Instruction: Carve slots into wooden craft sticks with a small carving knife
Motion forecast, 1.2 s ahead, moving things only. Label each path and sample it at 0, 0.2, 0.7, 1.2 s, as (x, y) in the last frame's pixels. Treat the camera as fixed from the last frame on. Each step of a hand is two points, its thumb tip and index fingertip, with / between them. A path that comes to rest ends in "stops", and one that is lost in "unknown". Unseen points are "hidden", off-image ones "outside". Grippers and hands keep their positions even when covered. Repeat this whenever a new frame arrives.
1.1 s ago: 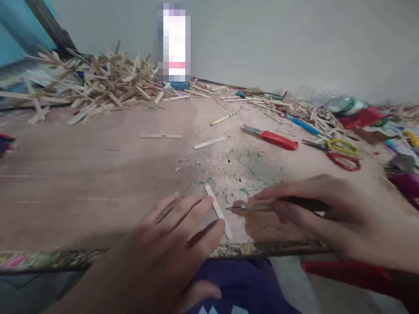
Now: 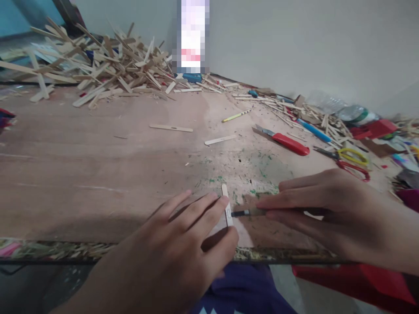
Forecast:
left hand: (227, 242)/(230, 232) (224, 244)/(229, 230) (224, 249)/(233, 231) (219, 238)/(226, 231)
right hand: (268, 211)/(253, 220) (268, 211)/(251, 218) (262, 217)/(258, 226) (264, 208)/(260, 224)

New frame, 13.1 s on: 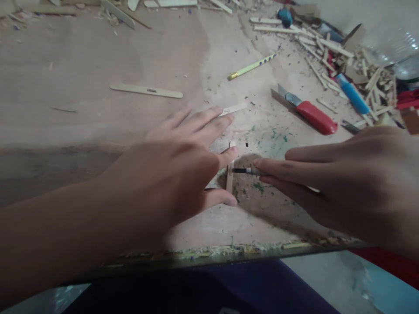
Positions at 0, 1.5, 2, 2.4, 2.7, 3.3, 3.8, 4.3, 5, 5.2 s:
wooden-handled carving knife: (275, 178) (276, 172) (279, 173) (281, 174) (283, 176) (281, 176) (286, 180) (281, 183) (293, 168) (300, 158)
left hand: (224, 191)/(234, 150) (233, 194)/(238, 149) (232, 197)/(233, 151) (235, 192)/(235, 150) (233, 195)/(235, 152) (233, 194)/(235, 151) (233, 195)/(231, 153) (235, 195)/(229, 153) (234, 194)/(232, 151) (231, 196)/(231, 152)

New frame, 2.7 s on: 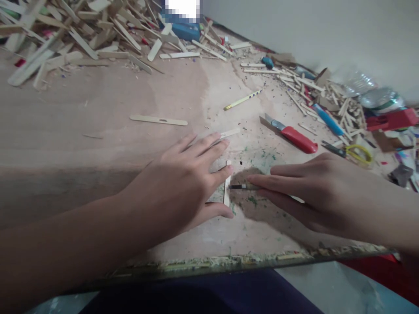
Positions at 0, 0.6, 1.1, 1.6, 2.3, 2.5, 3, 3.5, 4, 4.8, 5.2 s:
wooden-handled carving knife: (270, 190) (268, 190) (272, 193) (269, 196) (279, 183) (285, 174) (280, 175) (277, 178) (274, 180) (273, 180) (296, 167)
right hand: (262, 193)/(256, 200) (271, 189)/(254, 194) (262, 198)/(260, 209) (261, 192)/(241, 193) (266, 183)/(252, 175) (269, 171)/(262, 164) (268, 172)/(254, 166) (263, 174)/(250, 170) (258, 179)/(245, 172) (258, 174)/(244, 171) (276, 162)/(262, 158)

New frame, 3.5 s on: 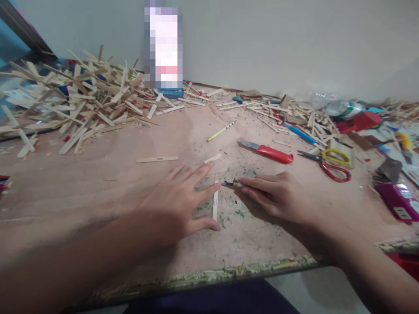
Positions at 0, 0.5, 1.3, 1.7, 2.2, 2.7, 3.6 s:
wooden-handled carving knife: (254, 189) (252, 191) (252, 191) (267, 177) (267, 177) stops
right hand: (241, 188)/(233, 185) (238, 192)/(230, 188) (239, 188)/(230, 187) (250, 176)/(241, 174) (254, 171)/(247, 171) (251, 171)/(243, 172) (252, 170)/(243, 168)

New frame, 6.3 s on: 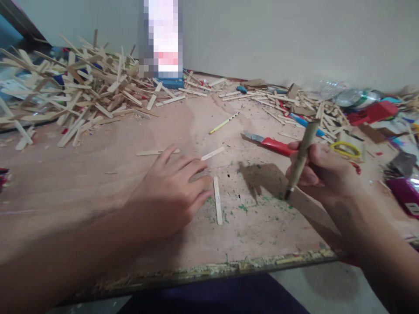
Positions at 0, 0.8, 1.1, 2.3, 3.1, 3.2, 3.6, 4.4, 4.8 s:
wooden-handled carving knife: (301, 160) (302, 147) (308, 144) (303, 146) (292, 144) (313, 135) (315, 137) (308, 148) (324, 140)
right hand: (295, 144)/(281, 155) (290, 157)/(283, 142) (290, 151)/(280, 150) (290, 165)/(289, 137) (293, 160)/(298, 134) (292, 160)/(296, 130) (294, 160)/(295, 130) (305, 153)/(295, 147) (305, 154)/(298, 145)

